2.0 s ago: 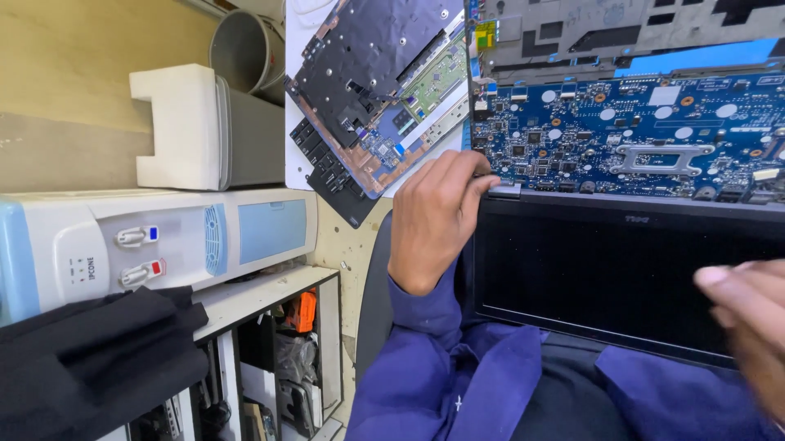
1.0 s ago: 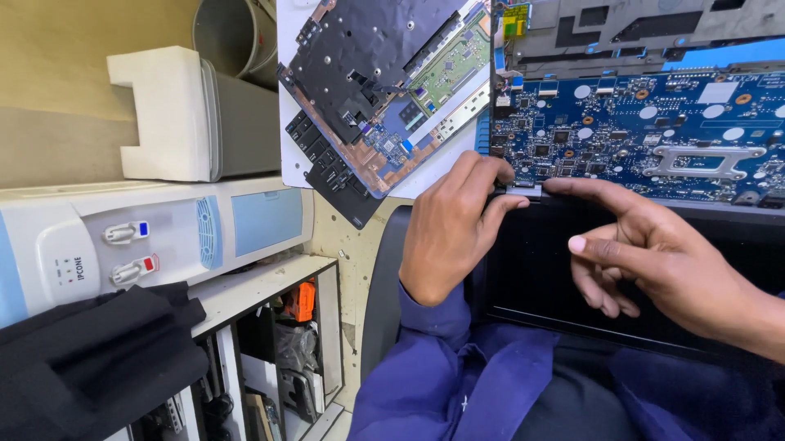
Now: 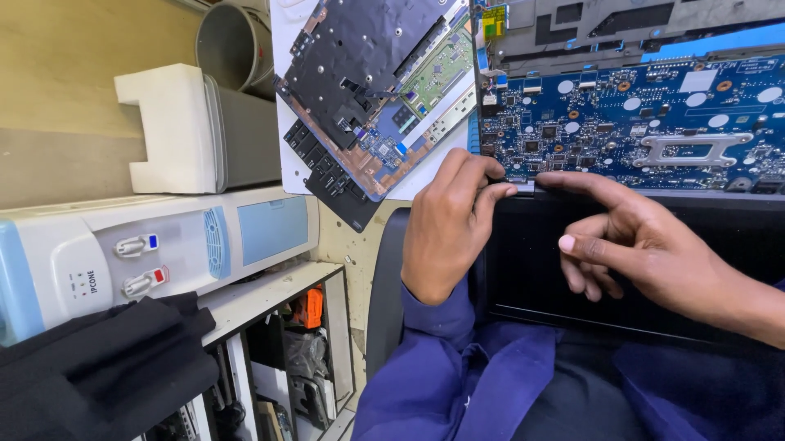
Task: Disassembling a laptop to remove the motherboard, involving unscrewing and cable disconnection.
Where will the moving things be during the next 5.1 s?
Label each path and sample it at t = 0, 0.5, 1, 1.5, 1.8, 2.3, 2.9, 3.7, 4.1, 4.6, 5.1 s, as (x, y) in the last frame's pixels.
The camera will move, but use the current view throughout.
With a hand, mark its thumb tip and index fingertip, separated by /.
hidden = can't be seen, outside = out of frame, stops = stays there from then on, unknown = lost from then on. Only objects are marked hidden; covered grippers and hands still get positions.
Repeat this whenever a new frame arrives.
small grey hinge cover: (518, 186) (520, 186) (518, 181) (517, 184) (523, 188) (537, 313) (593, 309) (715, 299) (732, 298) (416, 43) hidden
left hand: (508, 184)/(498, 176) (487, 195)/(496, 191) (495, 180)/(502, 182) (494, 175)/(502, 190) (523, 182)/(527, 170) (584, 211)/(594, 173) (626, 240)/(616, 180) (736, 382)/(766, 294) (743, 334)/(764, 310) (421, 52)/(418, 35) (417, 38)/(407, 22)
right hand: (564, 241)/(533, 176) (578, 257)/(531, 187) (584, 254)/(536, 188) (597, 249)/(538, 191) (584, 258)/(538, 202) (592, 286)/(579, 270) (543, 328)/(535, 327) (721, 322)/(723, 287) (747, 295)/(730, 253) (726, 225)/(709, 195) (746, 275)/(715, 254)

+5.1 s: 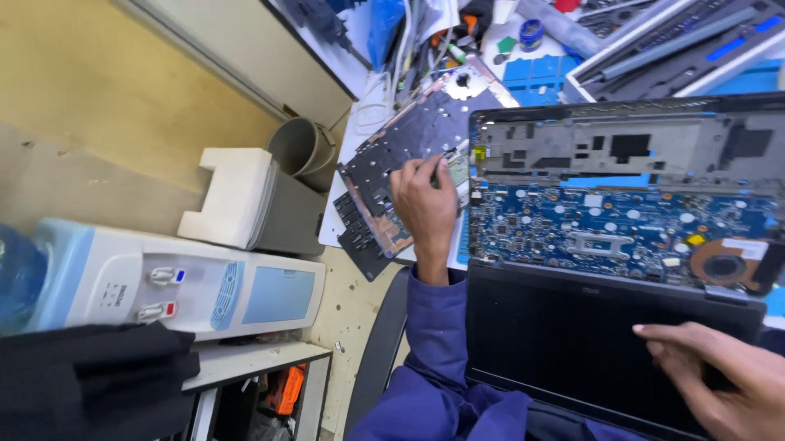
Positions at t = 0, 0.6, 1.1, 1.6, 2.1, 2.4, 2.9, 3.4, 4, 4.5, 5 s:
long red-handled screwdriver: outside outside outside outside outside outside (766, 437) (764, 435) (733, 415) (758, 436) (758, 432)
left hand: (442, 163)/(437, 154) (474, 202)/(467, 187) (502, 247)/(494, 231) (646, 335)/(646, 289) (734, 346)/(695, 244) (713, 344)/(660, 238) (700, 334)/(656, 238) (697, 328)/(672, 248) (727, 394)/(757, 395) (724, 377)/(747, 383) (707, 372)/(752, 380)
right hand: (652, 346)/(633, 331) outside outside unknown

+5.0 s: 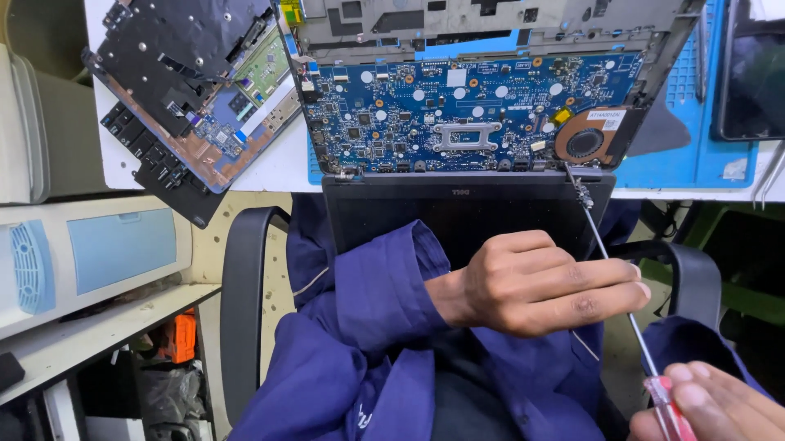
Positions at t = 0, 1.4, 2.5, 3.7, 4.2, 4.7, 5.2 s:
long red-handled screwdriver: (630, 316) (655, 315) (710, 306) (729, 296) (731, 298) outside (697, 149)
left hand: (607, 288)/(646, 287) (612, 270)/(650, 269) (563, 195)/(564, 146) (585, 245)/(586, 234) (580, 243)/(578, 233) (580, 197)/(581, 161) (584, 180)/(567, 165)
right hand: (645, 410)/(677, 380) (635, 323)/(661, 304) (679, 283)/(660, 266) (778, 333)/(729, 298) (782, 334)/(730, 297) (764, 277)/(784, 251) (695, 149)/(681, 120)

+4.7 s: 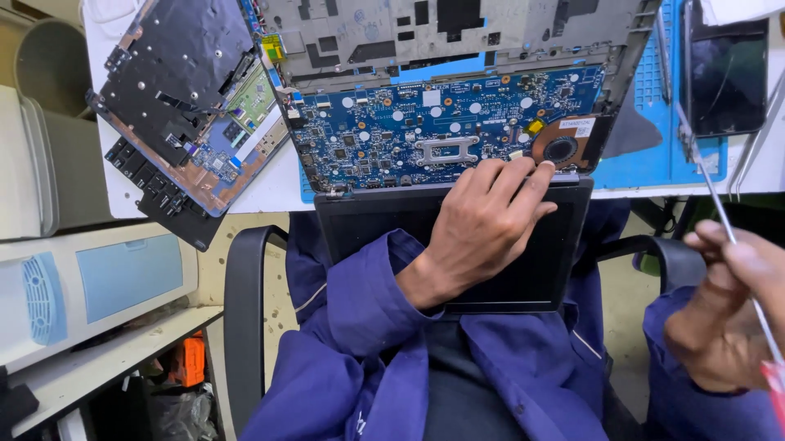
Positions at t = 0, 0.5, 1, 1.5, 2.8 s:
small grey hinge cover: (565, 178) (565, 178) (565, 178) (566, 176) (563, 195)
long red-handled screwdriver: (738, 257) (652, 147) (637, 138) stops
left hand: (550, 199)/(547, 165) (553, 183)/(535, 170) (540, 195)/(527, 176) (545, 201)/(535, 169) (545, 202)/(536, 178)
right hand: (723, 264)/(740, 239) (653, 147)/(639, 120) (667, 194)/(653, 152) (573, 247)/(589, 174) (600, 245)/(585, 199)

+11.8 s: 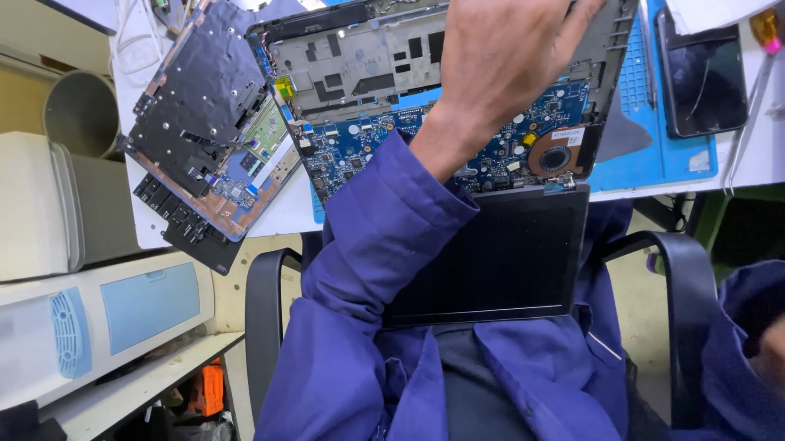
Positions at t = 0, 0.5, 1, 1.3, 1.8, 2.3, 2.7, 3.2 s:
open Dell laptop with blue motherboard: hidden (475, 167) (484, 155) (465, 167) (476, 276) (504, 276) (515, 239) (524, 200)
long red-handled screwdriver: hidden (624, 131) (637, 129) (629, 129) (626, 108) (637, 80) stops
small green screwdriver: hidden hidden hidden hidden (571, 133) (571, 130) (575, 131) (646, 144)

